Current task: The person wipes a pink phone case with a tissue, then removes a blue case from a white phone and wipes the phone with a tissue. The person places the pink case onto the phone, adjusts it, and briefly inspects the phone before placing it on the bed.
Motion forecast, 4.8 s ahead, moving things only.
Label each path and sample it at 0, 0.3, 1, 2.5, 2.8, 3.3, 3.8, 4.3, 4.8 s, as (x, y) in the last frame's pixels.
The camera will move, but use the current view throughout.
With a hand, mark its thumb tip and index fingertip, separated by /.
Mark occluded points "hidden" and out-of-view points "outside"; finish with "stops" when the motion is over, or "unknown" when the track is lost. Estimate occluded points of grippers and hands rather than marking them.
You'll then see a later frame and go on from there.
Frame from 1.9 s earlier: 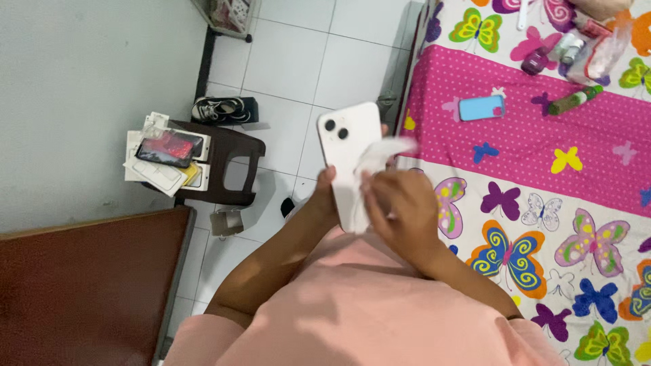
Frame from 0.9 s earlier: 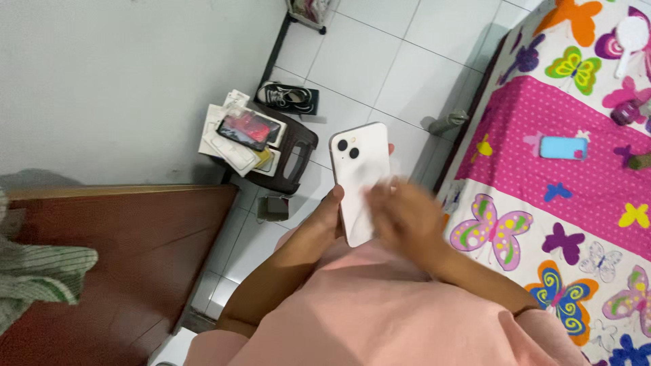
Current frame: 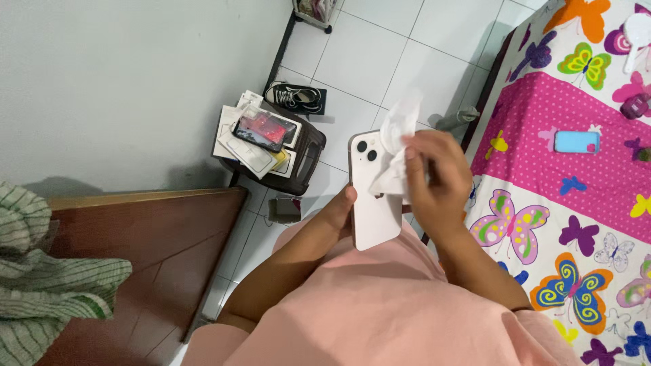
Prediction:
white iPhone: (374, 191) (362, 174) (374, 190) (382, 210) (383, 205) (386, 200) (387, 203) (380, 193) (390, 212)
white tissue: (395, 147) (343, 189) (383, 178) (387, 174) (372, 183) (401, 166) (399, 167) (382, 190) (412, 179)
left hand: (347, 191)/(395, 172) (329, 179)/(384, 155) (350, 188)/(392, 174) (388, 207)/(402, 180) (382, 201)/(395, 174) (379, 209)/(402, 172) (386, 215)/(405, 176) (363, 204)/(398, 172) (395, 218)/(413, 181)
right hand: (403, 162)/(412, 140) (366, 197)/(360, 187) (378, 176)/(384, 170) (396, 156)/(402, 152) (376, 174)/(384, 169) (408, 150)/(415, 146) (406, 150)/(414, 146) (389, 177)/(397, 176) (424, 154)/(433, 152)

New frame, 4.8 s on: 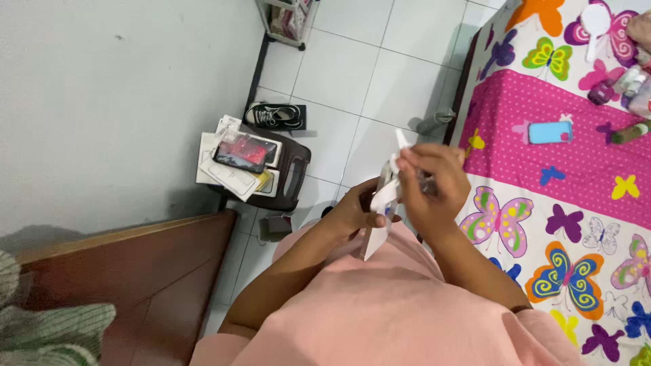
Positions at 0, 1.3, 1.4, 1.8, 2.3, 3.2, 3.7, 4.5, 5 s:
white iPhone: (379, 216) (526, 263) (519, 266) (587, 259) outside outside outside (632, 275) (607, 263)
white tissue: (391, 181) (603, 235) (589, 239) outside outside outside outside outside outside
left hand: (383, 221)/(399, 182) (553, 267)/(535, 239) (558, 269)/(531, 243) (575, 231)/(616, 256) outside outside/(643, 257) outside outside/(635, 254) (624, 257)/(610, 250)
right hand: (399, 156)/(407, 153) (613, 220)/(629, 221) (608, 229)/(621, 228) outside outside outside outside outside outside

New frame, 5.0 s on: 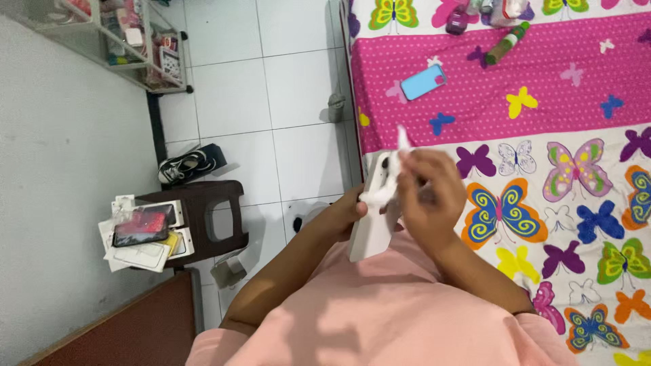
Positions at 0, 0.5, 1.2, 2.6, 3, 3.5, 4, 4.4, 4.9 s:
white iPhone: (374, 209) (304, 211) (113, 202) (88, 234) (97, 231) (74, 222) (57, 168) (121, 138) (134, 132)
white tissue: (389, 178) (321, 165) (75, 181) (86, 213) stops
pink glitter phone case: (146, 223) (146, 223) (146, 223) (131, 186) (147, 181) (89, 150) (68, 148) (136, 120) (134, 134)
left hand: (360, 205)/(397, 192) (270, 214)/(324, 182) (74, 208)/(123, 173) (68, 241)/(94, 226) (81, 235)/(103, 221) (56, 222)/(85, 213) (52, 155)/(53, 157) (101, 130)/(131, 117) (98, 125)/(176, 109)
right hand: (403, 170)/(406, 159) (345, 154)/(343, 146) (117, 161)/(111, 148) (127, 193)/(129, 189) (149, 188)/(147, 176) (85, 153)/(88, 151) (65, 151)/(53, 126) (139, 133)/(128, 97) (122, 166)/(118, 120)

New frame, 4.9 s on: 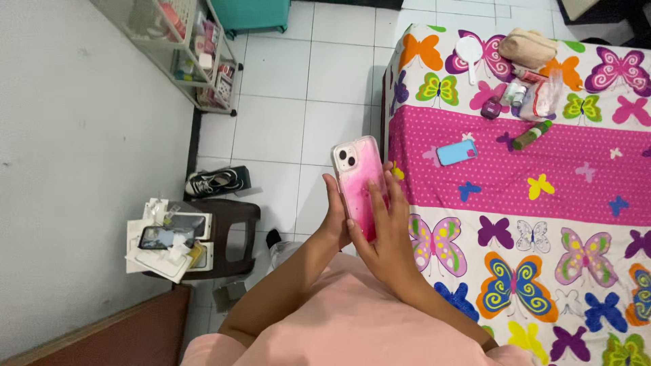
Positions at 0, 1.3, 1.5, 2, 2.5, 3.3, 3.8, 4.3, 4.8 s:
white iPhone: (361, 186) (397, 275) (398, 276) (408, 285) (410, 290) (369, 221) (359, 201) (364, 203) (366, 214)
pink glitter phone case: (363, 189) (399, 278) (400, 279) (413, 289) (415, 294) (372, 221) (361, 201) (366, 202) (372, 215)
left hand: (320, 173)/(385, 164) (386, 268)/(428, 267) (387, 267)/(428, 265) (415, 287)/(438, 282) (425, 298)/(437, 293) (333, 196)/(385, 196) (318, 186)/(364, 171) (321, 187)/(367, 167) (350, 200)/(388, 183)
right hand: (350, 221)/(372, 177) (429, 227)/(424, 238) (427, 230)/(418, 235) (426, 247)/(413, 235) (433, 254)/(425, 246) (367, 271)/(384, 224) (376, 259)/(387, 227) (384, 256)/(392, 235) (379, 274)/(387, 252)

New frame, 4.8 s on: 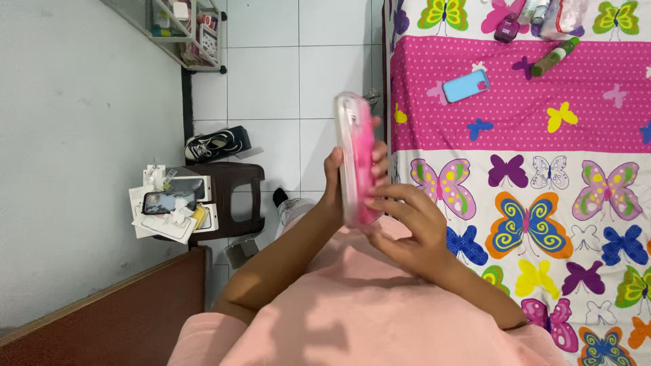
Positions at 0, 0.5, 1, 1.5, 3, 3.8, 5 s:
white iPhone: (352, 161) (370, 224) (367, 225) (368, 229) (381, 218) (376, 227) (376, 245)
pink glitter phone case: (359, 161) (370, 233) (367, 237) (371, 241) (380, 231) (378, 235) (376, 253)
left hand: (334, 147)/(377, 125) (373, 195)/(401, 208) (378, 201)/(403, 210) (386, 209)/(409, 215) (386, 204)/(395, 196) (388, 215)/(400, 229) (387, 240)/(408, 230)
right hand: (368, 223)/(374, 199) (388, 233)/(383, 207) (382, 239)/(382, 210) (386, 243)/(389, 221) (400, 227)/(387, 216) (386, 243)/(412, 215) (400, 250)/(410, 240)

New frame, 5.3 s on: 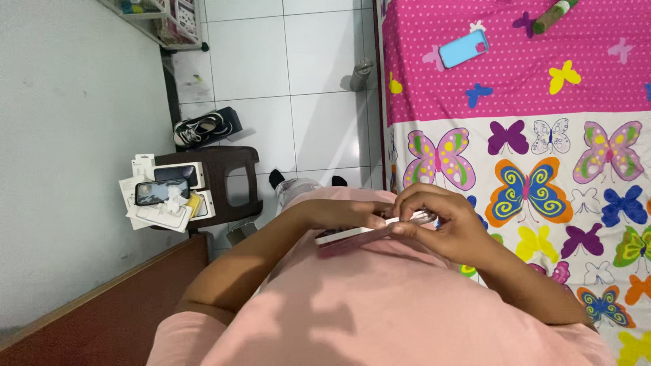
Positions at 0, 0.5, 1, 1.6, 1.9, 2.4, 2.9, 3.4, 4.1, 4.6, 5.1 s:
white iPhone: (372, 228) (389, 225) (393, 224) (391, 225) (391, 231) (395, 235) (391, 219) (398, 218) (371, 204) (386, 215) (404, 217)
pink glitter phone case: (372, 236) (389, 231) (393, 230) (393, 230) (392, 236) (395, 239) (390, 224) (396, 224) (373, 212) (384, 227) (403, 230)
left hand: (384, 226)/(404, 214) (373, 252)/(382, 225) (376, 247)/(383, 223) (383, 247)/(367, 234) (378, 249)/(378, 226) (377, 253)/(376, 232) (361, 238)/(357, 200) (366, 238)/(358, 205) (366, 206)/(358, 172) (392, 240)/(389, 202) (390, 250)/(387, 205)
right hand: (394, 230)/(405, 221) (398, 230)/(407, 226) (395, 232)/(402, 225) (392, 250)/(392, 220) (393, 252)/(395, 222) (393, 251)/(398, 229) (410, 238)/(418, 219) (421, 234)/(430, 217) (413, 222)/(412, 207) (412, 235)/(409, 199) (444, 241)/(429, 208)

